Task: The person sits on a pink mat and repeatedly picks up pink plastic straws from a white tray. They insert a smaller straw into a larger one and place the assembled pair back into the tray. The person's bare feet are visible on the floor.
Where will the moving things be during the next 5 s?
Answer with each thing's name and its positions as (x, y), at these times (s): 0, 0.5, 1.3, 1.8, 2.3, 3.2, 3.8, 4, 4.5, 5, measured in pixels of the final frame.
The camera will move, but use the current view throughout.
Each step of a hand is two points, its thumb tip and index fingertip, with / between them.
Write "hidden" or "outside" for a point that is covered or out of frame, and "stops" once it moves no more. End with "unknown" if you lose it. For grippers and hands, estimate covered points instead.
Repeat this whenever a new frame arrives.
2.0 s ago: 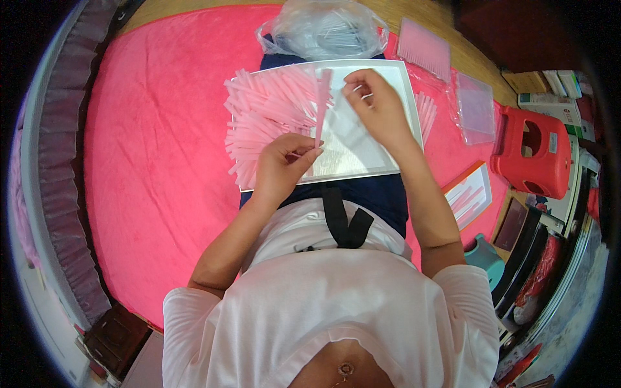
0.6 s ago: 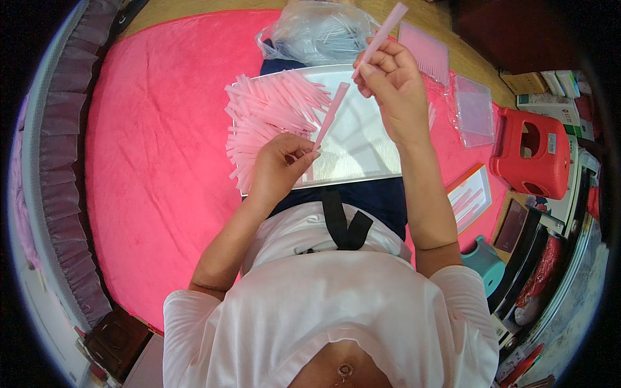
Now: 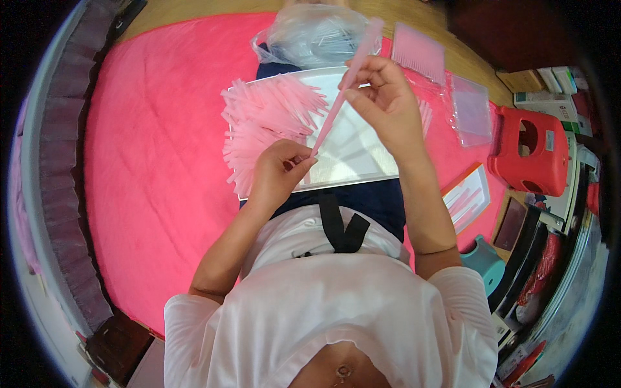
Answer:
pink plastic straw: (327, 124) (325, 114) (302, 109) (328, 113) (330, 116) (333, 118) (350, 100) (384, 111) (419, 115) hidden
thin gray straw: hidden hidden hidden (368, 35) (381, 55) hidden hidden hidden hidden hidden
left hand: (311, 161)/(310, 155) (309, 161)/(309, 156) (304, 160)/(303, 156) (310, 161)/(307, 155) (311, 162)/(306, 158) (313, 164)/(311, 159) (341, 162)/(339, 153) (347, 165)/(345, 153) (329, 166)/(332, 159) (328, 164)/(331, 164)
right hand: (345, 94)/(352, 66) (366, 69)/(362, 58) (336, 44)/(332, 43) (386, 21)/(376, 26) (397, 41)/(388, 38) (386, 54)/(366, 47) (341, 147)/(344, 127) (374, 135)/(379, 117) (410, 137)/(415, 133) (375, 110)/(378, 97)

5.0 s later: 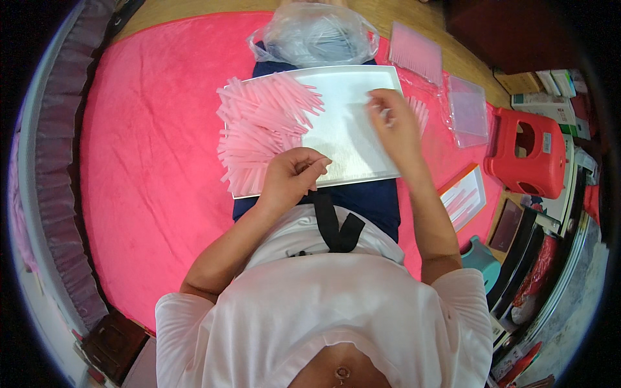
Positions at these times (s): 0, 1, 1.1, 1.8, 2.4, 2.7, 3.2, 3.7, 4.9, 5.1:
pink plastic straw: hidden (315, 90) (312, 89) (291, 105) (300, 102) (301, 109) (322, 123) (330, 130) (318, 117) (307, 114)
pink plastic straw: hidden hidden hidden (312, 98) (313, 91) (315, 94) (359, 80) (363, 83) hidden hidden
left hand: (323, 163)/(326, 164) (313, 151)/(318, 148) (312, 147)/(316, 139) (310, 135)/(312, 131) (319, 136)/(323, 136) (317, 136)/(322, 135) (318, 152)/(318, 146) (318, 156)/(316, 151) (311, 154)/(310, 147) (307, 151)/(306, 145)
right hand: (372, 110)/(375, 97) (337, 108)/(338, 105) (331, 115)/(329, 115) (333, 111)/(333, 98) (334, 104)/(333, 96) (338, 101)/(335, 95) (343, 104)/(342, 99) (344, 106)/(339, 93) (346, 98)/(344, 85) (330, 102)/(331, 93)

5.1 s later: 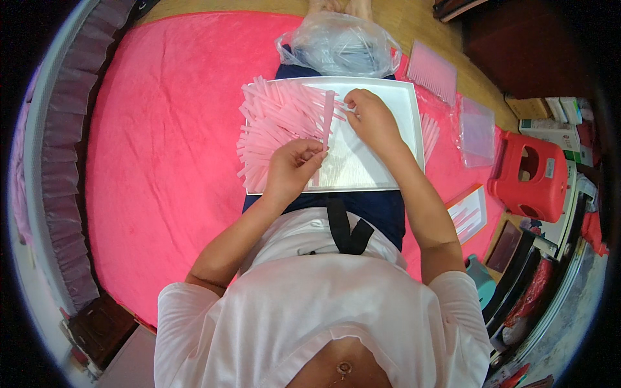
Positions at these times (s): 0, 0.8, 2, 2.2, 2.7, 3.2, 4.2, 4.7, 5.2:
pink plastic straw: (327, 120) (336, 123) (345, 134) (344, 135) (332, 116) (332, 116) (350, 126) (351, 131) (354, 125)
pink plastic straw: (335, 105) (388, 91) (396, 91) (386, 98) hidden hidden hidden hidden hidden
pink plastic straw: hidden hidden hidden hidden (323, 100) (352, 104) (427, 84) (415, 82) hidden
right hand: (349, 111)/(351, 103) (368, 104)/(365, 99) (370, 110)/(371, 99) (365, 113)/(366, 101) (343, 117)/(344, 107) (361, 121)/(361, 113) (397, 96)/(397, 88) (385, 104)/(387, 95) (407, 73)/(399, 61)

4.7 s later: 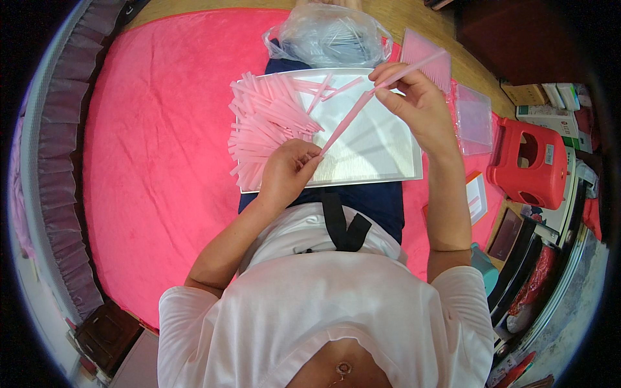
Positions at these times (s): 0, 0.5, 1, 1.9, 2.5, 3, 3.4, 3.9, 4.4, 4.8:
pink plastic straw: (344, 123) (347, 117) (327, 105) (342, 110) (346, 113) (348, 114) (350, 115) (338, 107) (361, 97) (445, 107)
thin gray straw: hidden hidden hidden (391, 25) (415, 57) (412, 61) (387, 75) (351, 59) (372, 38) hidden
right hand: (378, 94)/(380, 84) (400, 60)/(391, 49) (349, 46)/(343, 37) (402, 30)/(394, 22) (425, 57)/(418, 47) (423, 61)/(417, 52) (407, 68)/(399, 48) (383, 94)/(378, 71) (356, 135)/(358, 119) (428, 132)/(433, 128)

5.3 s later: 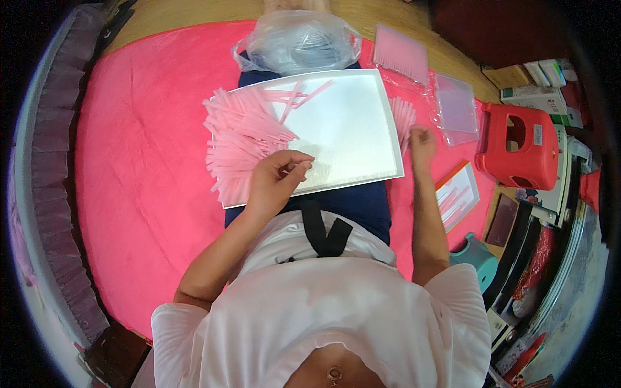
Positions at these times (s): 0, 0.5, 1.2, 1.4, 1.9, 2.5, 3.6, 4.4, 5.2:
pink plastic straw: (291, 102) (291, 102) (293, 107) (296, 112) (307, 127) (290, 127) (281, 129) (282, 126) (294, 131)
pink plastic straw: (312, 94) (312, 94) (312, 94) (312, 94) (312, 94) (308, 98) (316, 108) (339, 126) (344, 103)
left hand: (306, 165)/(310, 161) (301, 164)/(304, 162) (289, 146)/(289, 136) (296, 149)/(297, 142) (302, 161)/(302, 155) (296, 158)/(300, 155) (292, 157)/(297, 155) (293, 157)/(297, 155) (295, 163)/(296, 158)
right hand: (411, 128)/(413, 128) (318, 113)/(312, 106) (307, 124)/(302, 118) (309, 135)/(299, 127) (312, 105)/(312, 107) (322, 104)/(317, 97) (319, 108)/(317, 104) (338, 118)/(340, 108) (356, 120)/(358, 101)

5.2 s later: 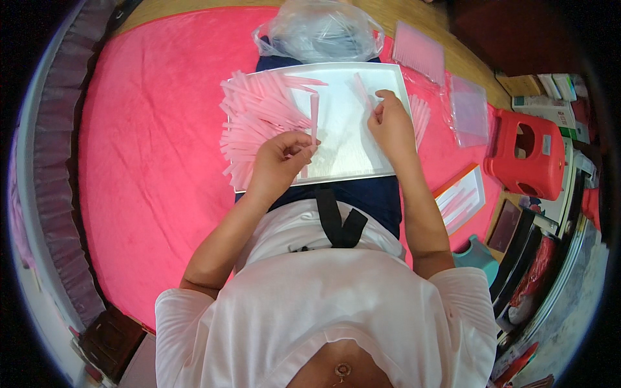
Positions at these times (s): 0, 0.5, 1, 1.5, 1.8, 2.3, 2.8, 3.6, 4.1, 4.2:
pink plastic straw: (314, 118) (330, 131) (330, 134) (327, 128) (324, 126) (319, 123) (326, 123) (329, 119) stops
pink plastic straw: (365, 95) (375, 82) (375, 97) (344, 100) hidden hidden hidden hidden hidden hidden
pink plastic straw: (300, 86) (300, 86) (300, 86) (300, 86) (300, 86) (301, 85) (372, 57) (348, 84) hidden hidden
right hand: (374, 113)/(378, 95) (355, 108)/(362, 80) (360, 112)/(354, 87) (354, 108)/(335, 90) (341, 94)/(333, 85) (327, 94)/(324, 87) (354, 89)/(354, 68) (351, 77)/(343, 71) (329, 86)/(323, 80) (329, 88)/(325, 82)

